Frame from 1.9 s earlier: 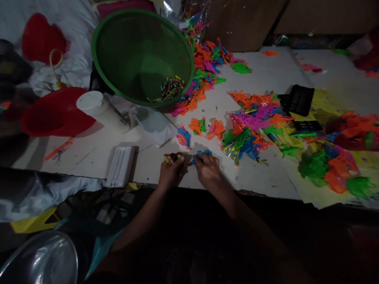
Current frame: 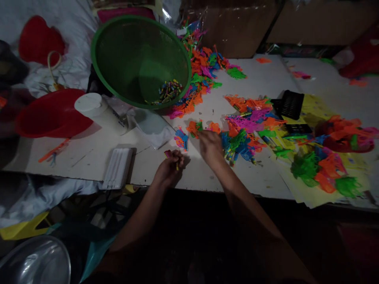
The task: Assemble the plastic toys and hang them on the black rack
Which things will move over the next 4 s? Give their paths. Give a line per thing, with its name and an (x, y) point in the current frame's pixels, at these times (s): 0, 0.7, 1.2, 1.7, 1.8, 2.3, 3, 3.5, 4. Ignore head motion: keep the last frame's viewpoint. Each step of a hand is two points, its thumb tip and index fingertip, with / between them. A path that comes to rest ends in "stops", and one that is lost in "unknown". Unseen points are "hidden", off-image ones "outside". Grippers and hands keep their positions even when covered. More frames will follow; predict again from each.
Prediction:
handful of small colorful sticks: (175, 158) (186, 161) (189, 167) (180, 159) (178, 158) (167, 155) (185, 153) (193, 163) (192, 170)
blue plastic toy: (182, 138) (200, 150) (205, 151) (225, 141) (225, 141) hidden hidden hidden hidden
orange plastic toy: (192, 129) (192, 129) (192, 129) (192, 129) (192, 129) (196, 131) (207, 158) (233, 164) (243, 182)
left hand: (181, 159)/(179, 153) (200, 163)/(198, 155) (202, 166)/(204, 160) (196, 158)/(194, 155) (194, 156)/(191, 154) (180, 151)/(180, 150) (202, 155)/(201, 155) (213, 169)/(206, 164) (213, 174)/(206, 164)
right hand: (202, 139)/(197, 130) (205, 149)/(211, 150) (211, 155)/(216, 145) (239, 135)/(245, 127) (235, 127)/(239, 119) (199, 137)/(199, 130) (216, 168)/(215, 155) (220, 170)/(217, 161) (235, 174)/(227, 176)

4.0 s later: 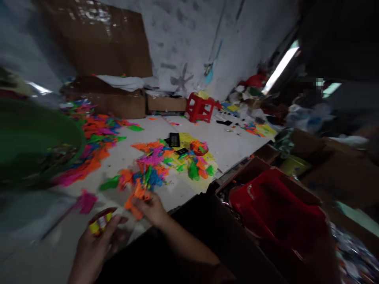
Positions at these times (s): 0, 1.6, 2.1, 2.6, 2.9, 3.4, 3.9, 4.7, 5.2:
green plastic basket: (34, 144) (34, 144) (34, 144) (16, 134) (29, 126) (54, 137) (59, 138) (64, 133) outside
heap of small colorful sticks: (56, 158) (56, 158) (56, 158) (68, 166) (71, 167) (97, 175) (95, 176) (111, 192) (111, 189)
right hand: (133, 199)/(135, 205) (141, 167)/(146, 162) (139, 175)/(141, 173) (141, 173)/(139, 172) (132, 176)/(132, 176) (126, 177)/(126, 179) (118, 174)/(117, 174) (101, 178)/(103, 174) (109, 177)/(106, 174)

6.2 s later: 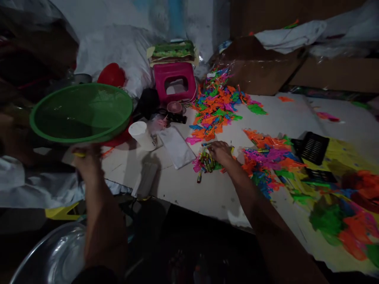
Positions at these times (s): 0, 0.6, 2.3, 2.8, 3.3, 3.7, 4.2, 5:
green plastic basket: (82, 113) (95, 113) (95, 113) (95, 113) (95, 113) hidden hidden hidden
handful of small colorful sticks: (79, 155) (202, 178) hidden (194, 174) (195, 175) (203, 181) (209, 181) (178, 176)
heap of small colorful sticks: (209, 160) (215, 155) stops
green plastic toy: (221, 166) (221, 166) (221, 166) (228, 163) (223, 177) (225, 176) (232, 175) (237, 172)
left hand: (103, 144)/(109, 144) (201, 178)/(198, 174) unknown
right hand: (211, 150)/(208, 148) (215, 178)/(216, 178) (243, 170)/(239, 164) (225, 165)/(232, 161) (224, 189)/(224, 179) (220, 178)/(225, 179) (228, 177)/(229, 180) unknown

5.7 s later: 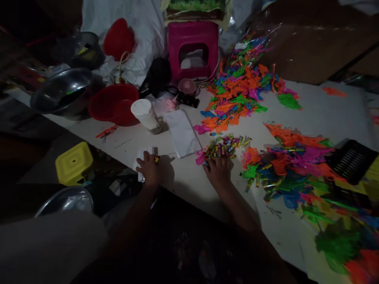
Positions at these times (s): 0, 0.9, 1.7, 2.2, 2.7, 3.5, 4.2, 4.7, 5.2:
handful of small colorful sticks: (156, 159) (180, 166) (202, 181) (210, 185) (216, 186) (191, 160) (196, 176) (214, 195) (213, 198)
pink plastic toy: (201, 158) (199, 172) (230, 182) (232, 181) (237, 180) hidden hidden hidden hidden
orange plastic toy: hidden hidden hidden hidden hidden (235, 122) (228, 188) (246, 204) (239, 200)
left hand: (158, 159)/(156, 156) (189, 169)/(190, 167) (214, 186)/(212, 179) (221, 192)/(221, 179) (224, 194)/(225, 180) (200, 162)/(200, 159) (198, 179)/(199, 175) (226, 203)/(226, 193) (225, 206)/(226, 200)
right hand: (206, 165)/(208, 162) (198, 183)/(199, 175) (229, 186)/(227, 186) (232, 185)/(230, 187) unknown

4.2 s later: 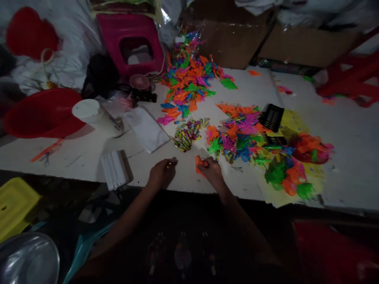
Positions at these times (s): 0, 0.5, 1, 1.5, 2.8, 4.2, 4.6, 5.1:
handful of small colorful sticks: (171, 163) (187, 171) (186, 174) (185, 173) (173, 159) (183, 159) (186, 162) (181, 156)
orange plastic toy: (200, 164) (212, 167) (207, 166) (204, 162) hidden hidden hidden hidden
orange plastic toy: hidden hidden hidden hidden (295, 170) (199, 147) (204, 151) hidden
left hand: (173, 165)/(173, 162) (197, 172)/(197, 166) (196, 175)/(198, 171) (194, 174)/(196, 164) (181, 156)/(179, 152) (192, 156)/(192, 152) (196, 159)/(196, 156) (187, 155)/(188, 150)
right hand: (198, 164)/(201, 163) (211, 161)/(213, 163) (205, 163)/(204, 166) (202, 159)/(201, 163) (276, 167)/(286, 163) (199, 150)/(194, 151) (203, 155)/(200, 157) (232, 127)/(240, 122)

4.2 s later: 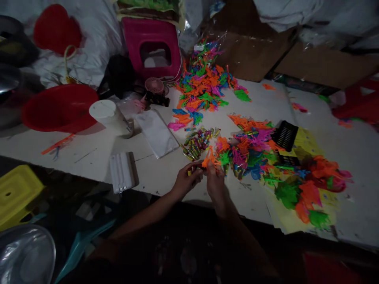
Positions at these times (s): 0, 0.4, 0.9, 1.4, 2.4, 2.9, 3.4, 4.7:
handful of small colorful sticks: (193, 170) (196, 175) (190, 165) (185, 163) (192, 172) (196, 177) (186, 162) (204, 170)
blue and green plastic toys: (195, 118) (195, 118) (195, 118) (196, 114) (214, 166) (211, 170) hidden hidden
pink plastic toy: (175, 126) (175, 126) (175, 126) (175, 126) (175, 126) (175, 126) (175, 126) (222, 175)
left hand: (203, 170)/(203, 165) (208, 175)/(207, 170) (196, 166)/(198, 160) (189, 160)/(190, 156) (203, 171)/(204, 177) (204, 182)/(202, 186) (192, 163)/(192, 161) (213, 173)/(210, 169)
right hand: (210, 163)/(204, 163) (215, 170)/(210, 170) (247, 143)/(255, 139) (198, 119)/(202, 116) (210, 169)/(209, 178) (204, 177)/(203, 181) (241, 129)/(241, 127) (221, 167)/(218, 170)

